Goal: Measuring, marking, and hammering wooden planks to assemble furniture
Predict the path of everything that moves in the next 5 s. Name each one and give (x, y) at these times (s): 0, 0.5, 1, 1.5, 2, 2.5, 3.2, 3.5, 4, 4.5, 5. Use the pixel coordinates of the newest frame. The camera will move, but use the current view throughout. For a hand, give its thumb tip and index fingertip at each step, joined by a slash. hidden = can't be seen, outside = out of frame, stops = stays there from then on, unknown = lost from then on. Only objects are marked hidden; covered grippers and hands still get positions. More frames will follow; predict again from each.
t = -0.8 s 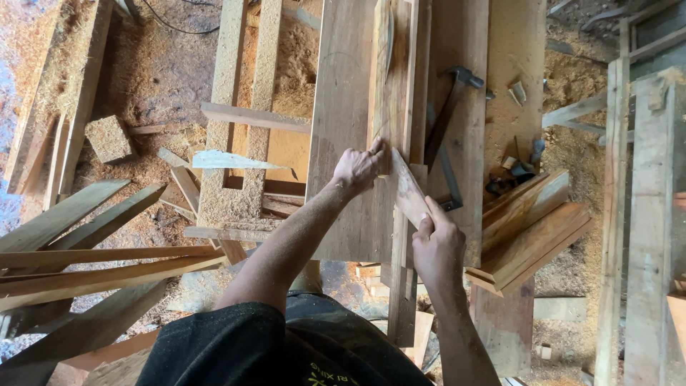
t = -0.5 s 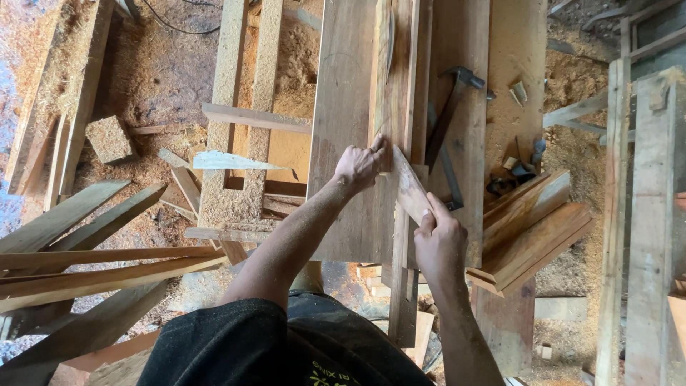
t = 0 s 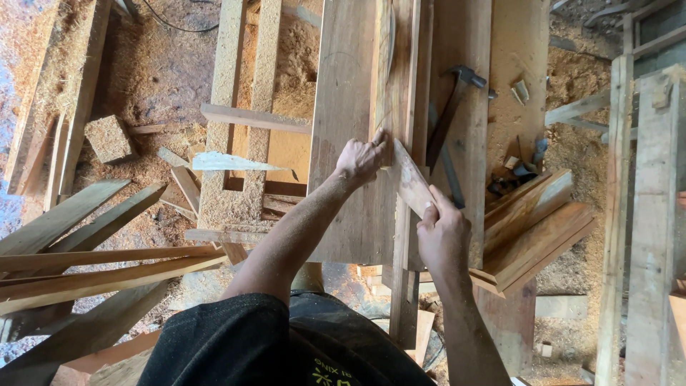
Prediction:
tapered wooden push stick: (414, 183) (412, 173) (413, 164) (412, 159) (412, 150) (412, 141) (415, 133) (415, 128) (414, 120) (415, 111) (417, 104)
long wooden plank with pale yellow edge: (393, 76) (393, 74) (393, 68) (392, 68) (392, 61) (394, 60) (396, 51) (395, 45) (396, 42) (396, 36) (398, 32)
left hand: (374, 175)/(383, 151) (373, 161)/(382, 157) (380, 152)/(385, 151) (381, 147)/(377, 149) (372, 140)/(382, 134) (371, 133)/(382, 127) (374, 117)/(381, 126) (375, 110)/(380, 123) (376, 112)/(378, 116) (373, 99)/(378, 108) (373, 96)/(377, 103)
right hand: (433, 204)/(431, 187) (435, 192)/(431, 175) (434, 183)/(431, 166) (434, 176)/(431, 159) (435, 169)/(431, 153) (435, 159)/(432, 143) (438, 146)/(434, 132) (439, 141)/(435, 126) (439, 132)/(436, 118) (440, 123)/(437, 109) (441, 115)/(437, 103)

